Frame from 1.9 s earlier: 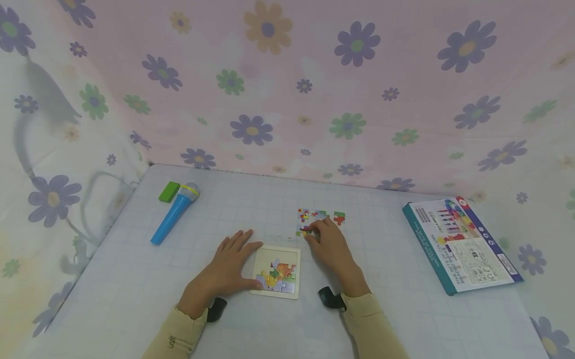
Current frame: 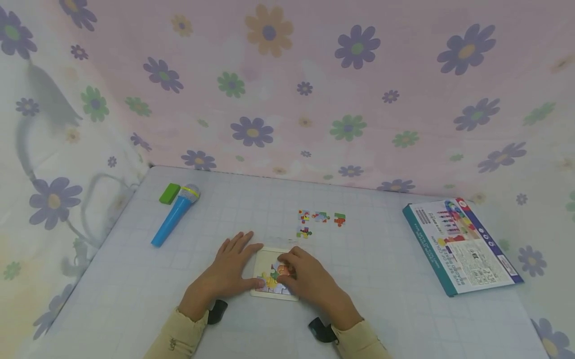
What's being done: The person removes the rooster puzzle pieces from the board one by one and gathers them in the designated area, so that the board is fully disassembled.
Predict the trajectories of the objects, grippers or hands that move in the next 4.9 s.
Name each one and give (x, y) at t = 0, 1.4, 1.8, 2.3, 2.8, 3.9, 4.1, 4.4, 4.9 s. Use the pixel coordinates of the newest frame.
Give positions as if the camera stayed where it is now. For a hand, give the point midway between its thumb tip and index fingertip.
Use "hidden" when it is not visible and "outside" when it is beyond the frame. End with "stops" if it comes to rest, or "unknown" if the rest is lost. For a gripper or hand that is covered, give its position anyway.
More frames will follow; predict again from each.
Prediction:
green and white puzzle piece: (274, 270) (274, 270) (275, 271) (276, 270) (278, 269) (308, 246) (316, 242) (321, 239) (321, 237)
right hand: (282, 272) (283, 270) (281, 272) (280, 273) (281, 272) (312, 247) (321, 243) (328, 235) (327, 239)

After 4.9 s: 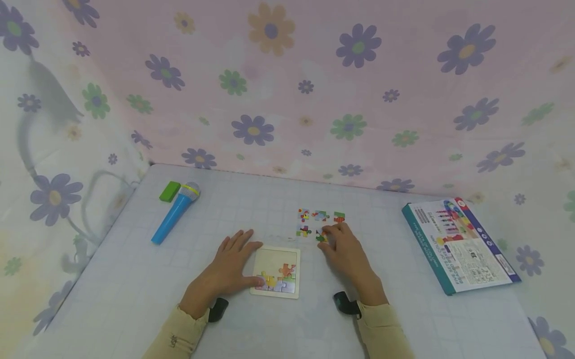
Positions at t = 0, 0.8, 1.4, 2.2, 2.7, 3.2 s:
right hand: (326, 238) (326, 236) (325, 237) (323, 238) (301, 257) (295, 276)

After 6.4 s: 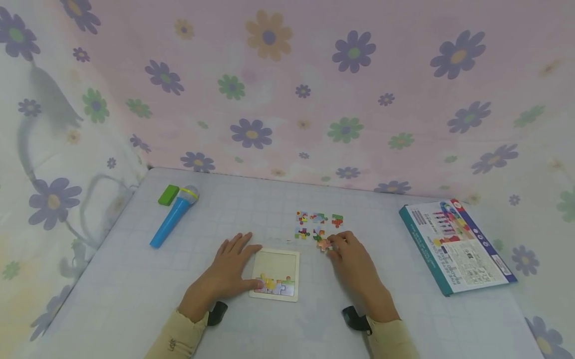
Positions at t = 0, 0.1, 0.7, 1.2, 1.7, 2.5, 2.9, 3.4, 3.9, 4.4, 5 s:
orange puzzle piece: (324, 244) (330, 241) (335, 238) stops
right hand: (333, 248) (339, 244) (345, 239) (346, 238) (346, 239) (346, 239) (346, 239) (347, 238) (346, 235) (326, 242) (273, 270)

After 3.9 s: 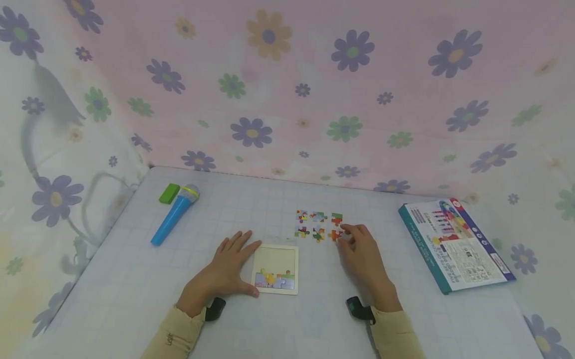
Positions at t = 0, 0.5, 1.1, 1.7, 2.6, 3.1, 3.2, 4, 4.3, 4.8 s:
purple and yellow corner puzzle piece: (261, 278) (261, 278) (261, 278) (261, 278) (259, 277) (261, 277) (260, 276) (260, 278) (260, 277) (276, 263)
right hand: (346, 234) (326, 240) (273, 267) (266, 277) (266, 277) (264, 278) (264, 278) (265, 280) (265, 279) (279, 265)

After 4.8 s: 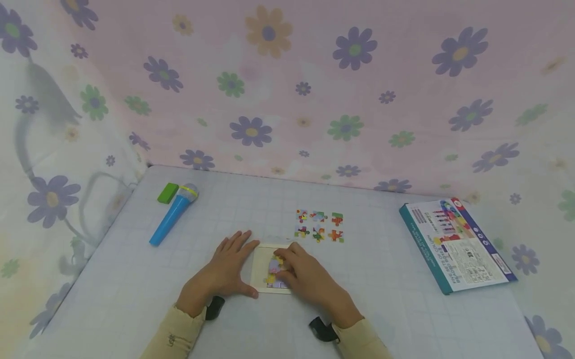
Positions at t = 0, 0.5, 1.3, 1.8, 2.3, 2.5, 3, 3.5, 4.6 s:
purple and yellow corner puzzle piece: (276, 264) (304, 247) (305, 247) (300, 250) stops
right hand: (279, 265) (305, 250) (309, 250) (303, 252) (303, 250) (304, 250) (306, 252) (307, 252) (281, 268)

